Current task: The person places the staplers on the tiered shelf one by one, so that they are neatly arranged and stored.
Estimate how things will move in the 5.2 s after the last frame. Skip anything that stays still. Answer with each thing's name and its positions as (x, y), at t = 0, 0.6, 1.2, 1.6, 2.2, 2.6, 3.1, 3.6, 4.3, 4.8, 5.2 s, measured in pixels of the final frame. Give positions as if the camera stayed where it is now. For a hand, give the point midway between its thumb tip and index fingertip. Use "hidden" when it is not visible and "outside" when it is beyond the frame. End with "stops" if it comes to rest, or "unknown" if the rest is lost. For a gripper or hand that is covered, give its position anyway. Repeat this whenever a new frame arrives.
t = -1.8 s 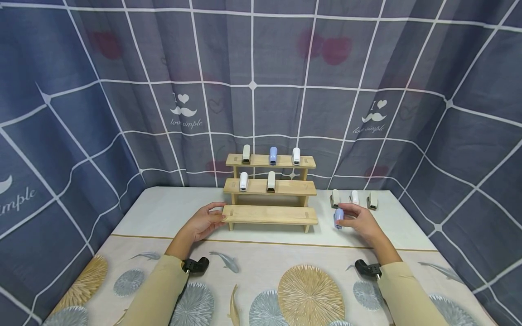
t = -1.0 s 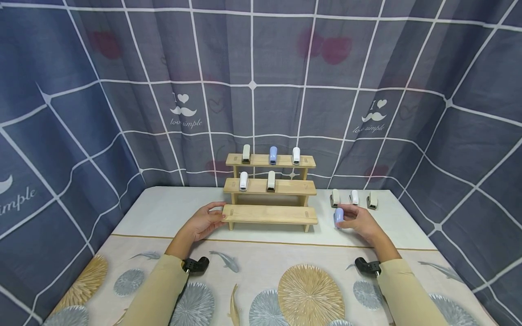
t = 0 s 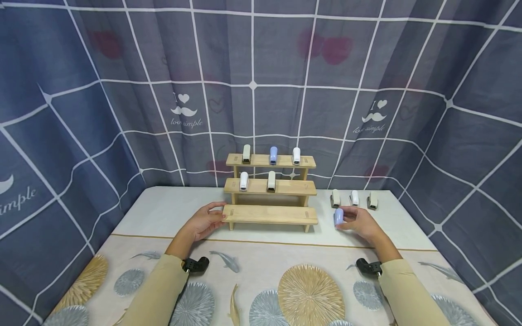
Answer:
blue mini stapler: (338, 217) (336, 218) (332, 217) (329, 215) (316, 207) (311, 203) (303, 192) (301, 183) stops
right hand: (338, 220) (335, 221) (332, 220) (328, 217) (316, 210) (310, 205) (302, 194) (299, 186) stops

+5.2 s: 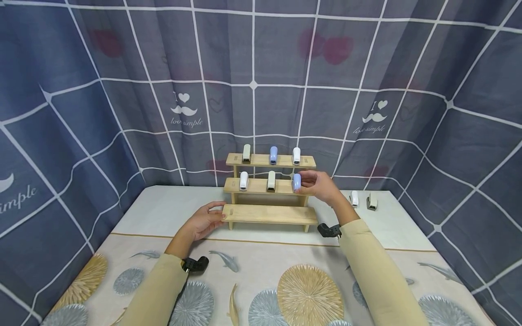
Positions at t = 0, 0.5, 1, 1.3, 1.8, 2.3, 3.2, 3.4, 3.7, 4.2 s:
right hand: (296, 184) (311, 186) (337, 198) (354, 199) (371, 199) stops

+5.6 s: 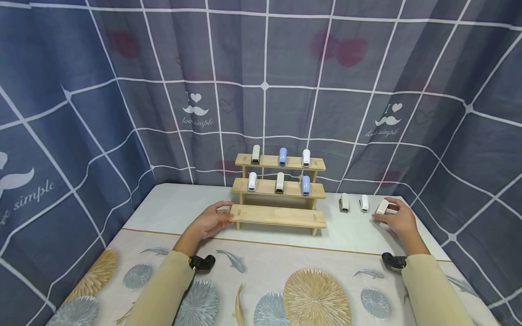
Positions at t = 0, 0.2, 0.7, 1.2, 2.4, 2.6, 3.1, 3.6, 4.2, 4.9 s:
cream mini stapler: (382, 208) (379, 208) (371, 211) (357, 217) (316, 227) (308, 225) (286, 219) (270, 213) (254, 209) (249, 209)
right hand: (382, 209) (378, 208) (370, 211) (356, 218) (314, 229) (306, 228) (282, 223) (266, 216) (250, 211) (244, 211)

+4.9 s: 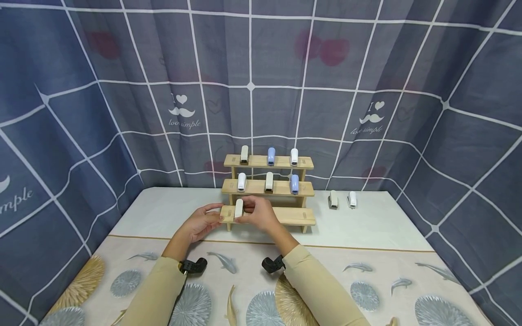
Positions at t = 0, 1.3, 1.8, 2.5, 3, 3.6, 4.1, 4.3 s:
right hand: (234, 211) (285, 215) (321, 210) (347, 201) (352, 199) stops

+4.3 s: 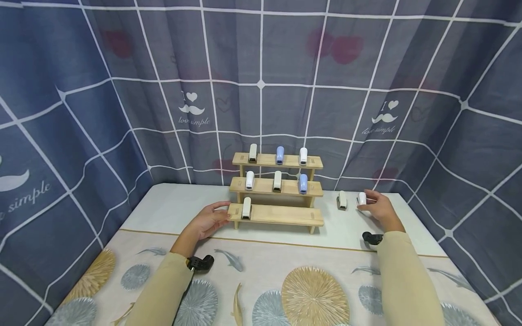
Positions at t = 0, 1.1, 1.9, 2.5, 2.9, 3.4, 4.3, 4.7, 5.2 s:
white mini stapler: (362, 199) (362, 200) (359, 206) (353, 215) (347, 220) (333, 225) (298, 223) (288, 218) (280, 213)
right hand: (363, 200) (363, 201) (358, 208) (351, 216) (344, 221) (330, 226) (296, 225) (285, 221) (277, 215)

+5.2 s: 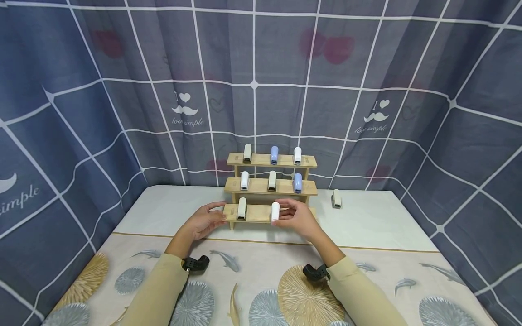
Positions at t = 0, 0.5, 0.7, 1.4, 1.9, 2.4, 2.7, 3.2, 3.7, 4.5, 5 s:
right hand: (272, 214) (266, 212) (266, 211) (266, 212) (269, 212) (284, 214) (295, 219) (314, 220) (328, 213) (337, 197) (336, 197)

